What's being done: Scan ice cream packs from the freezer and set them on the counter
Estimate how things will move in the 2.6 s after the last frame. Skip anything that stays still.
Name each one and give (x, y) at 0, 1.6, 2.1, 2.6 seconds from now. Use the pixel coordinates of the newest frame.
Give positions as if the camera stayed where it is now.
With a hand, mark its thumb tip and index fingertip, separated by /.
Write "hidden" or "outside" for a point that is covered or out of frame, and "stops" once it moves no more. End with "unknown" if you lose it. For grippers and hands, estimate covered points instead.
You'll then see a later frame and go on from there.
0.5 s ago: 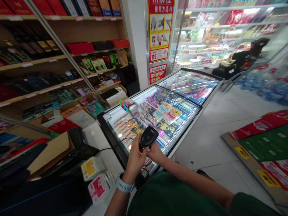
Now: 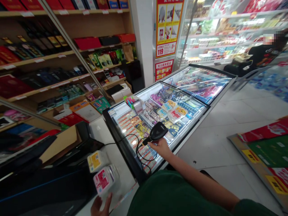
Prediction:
yellow-label ice cream pack: (95, 161) (94, 158) (100, 153) (107, 147)
left hand: (112, 191)/(105, 195) (104, 165)/(101, 166) unknown

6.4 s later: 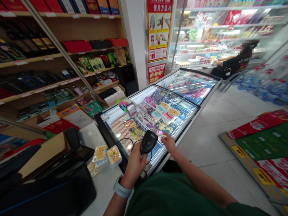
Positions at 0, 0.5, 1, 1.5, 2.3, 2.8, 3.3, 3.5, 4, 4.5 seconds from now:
black barcode scanner: (148, 143) (148, 142) (147, 141) (146, 140) stops
red-label ice cream pack: (160, 135) (163, 135) (164, 134) (161, 126) (159, 122) (158, 122) (157, 123) (157, 123) (157, 126) (158, 111)
right hand: (162, 137)/(162, 135) (166, 136)/(166, 135) (168, 136)/(168, 137) (166, 128)/(166, 126) (165, 125)/(165, 123) (164, 125)/(163, 123) (163, 126)/(162, 123) (163, 126)/(162, 123) (162, 129)/(161, 127) (159, 115)/(157, 114)

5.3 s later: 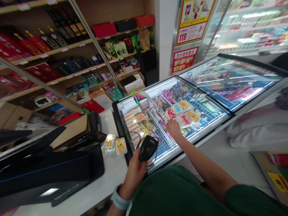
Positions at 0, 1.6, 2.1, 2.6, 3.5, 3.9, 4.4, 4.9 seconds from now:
black barcode scanner: (148, 149) (144, 157) (144, 154) (144, 151) (141, 151) (141, 150) stops
yellow-label ice cream pack: (121, 146) hidden hidden (159, 139) (161, 137) (161, 136) (162, 134) (162, 131)
left hand: (146, 157)/(145, 145) (143, 167)/(141, 154) unknown

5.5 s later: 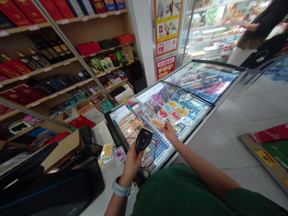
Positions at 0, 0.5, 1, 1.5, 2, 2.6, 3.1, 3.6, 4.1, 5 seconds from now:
black barcode scanner: (144, 140) (144, 139) (145, 139) (144, 140) (143, 145) (143, 145) (142, 147) (136, 152) (128, 157) (133, 153)
yellow-label ice cream pack: (158, 124) (157, 123) (157, 123) (156, 124) (163, 111) stops
yellow-label ice cream pack: (107, 151) (107, 151) (107, 151) (107, 151) (107, 151) (107, 151) (107, 151) (107, 151) (105, 151) (118, 143)
left hand: (143, 149)/(142, 140) (144, 147)/(142, 139) (144, 148)/(142, 138) (144, 149)/(142, 140) (143, 152)/(140, 143) (143, 154)/(140, 144) (142, 156)/(139, 144) (137, 161)/(135, 151) (130, 166)/(126, 156) (134, 161)/(132, 152)
right hand: (160, 128)/(163, 125) (160, 127)/(162, 125) (160, 127)/(163, 125) (161, 127)/(162, 125) (165, 114)/(163, 112) (167, 117)/(164, 116) (157, 122)/(155, 119) (124, 141)/(122, 135) (106, 154)/(107, 143) (119, 140)/(120, 135)

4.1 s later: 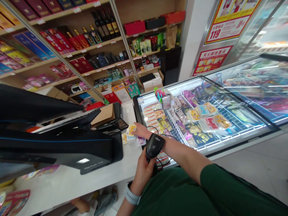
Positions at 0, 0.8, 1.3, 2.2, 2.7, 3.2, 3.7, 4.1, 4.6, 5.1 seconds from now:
black barcode scanner: (154, 146) (160, 145) (161, 143) (160, 142) (161, 141) (163, 140) (168, 138) (172, 139) stops
yellow-label ice cream pack: (131, 130) (143, 127) (162, 128) (179, 131) (180, 127) (180, 121) (184, 119) (188, 120) (193, 124) (194, 125)
left hand: (155, 155)/(153, 144) (161, 153)/(159, 143) (163, 152)/(160, 142) (162, 151)/(159, 142) (162, 149)/(160, 141) (163, 148)/(161, 140) (166, 147)/(165, 135) (169, 147)/(170, 138) (170, 147)/(171, 138) (170, 146)/(172, 139)
right hand: (131, 133)/(133, 124) (145, 125)/(145, 121) (166, 129)/(166, 125) (184, 134)/(183, 132) (185, 129)/(184, 128) (186, 124)/(184, 122) (188, 122)/(187, 120) (192, 123)/(191, 121) (196, 128)/(195, 125) (199, 131)/(198, 129)

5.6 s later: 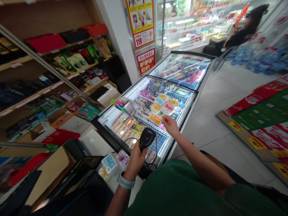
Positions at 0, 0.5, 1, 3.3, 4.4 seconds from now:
black barcode scanner: (147, 139) (146, 139) (146, 140) (145, 149) (143, 148)
yellow-label ice cream pack: (155, 119) (156, 120) (158, 104) (155, 110) (155, 110)
left hand: (147, 147)/(147, 140) (146, 147)/(145, 138) (147, 147)/(145, 139) (144, 160)/(141, 147) (143, 158)/(141, 145)
right hand: (162, 120)/(162, 119) (162, 121)/(162, 120) (159, 107)/(158, 105) unknown

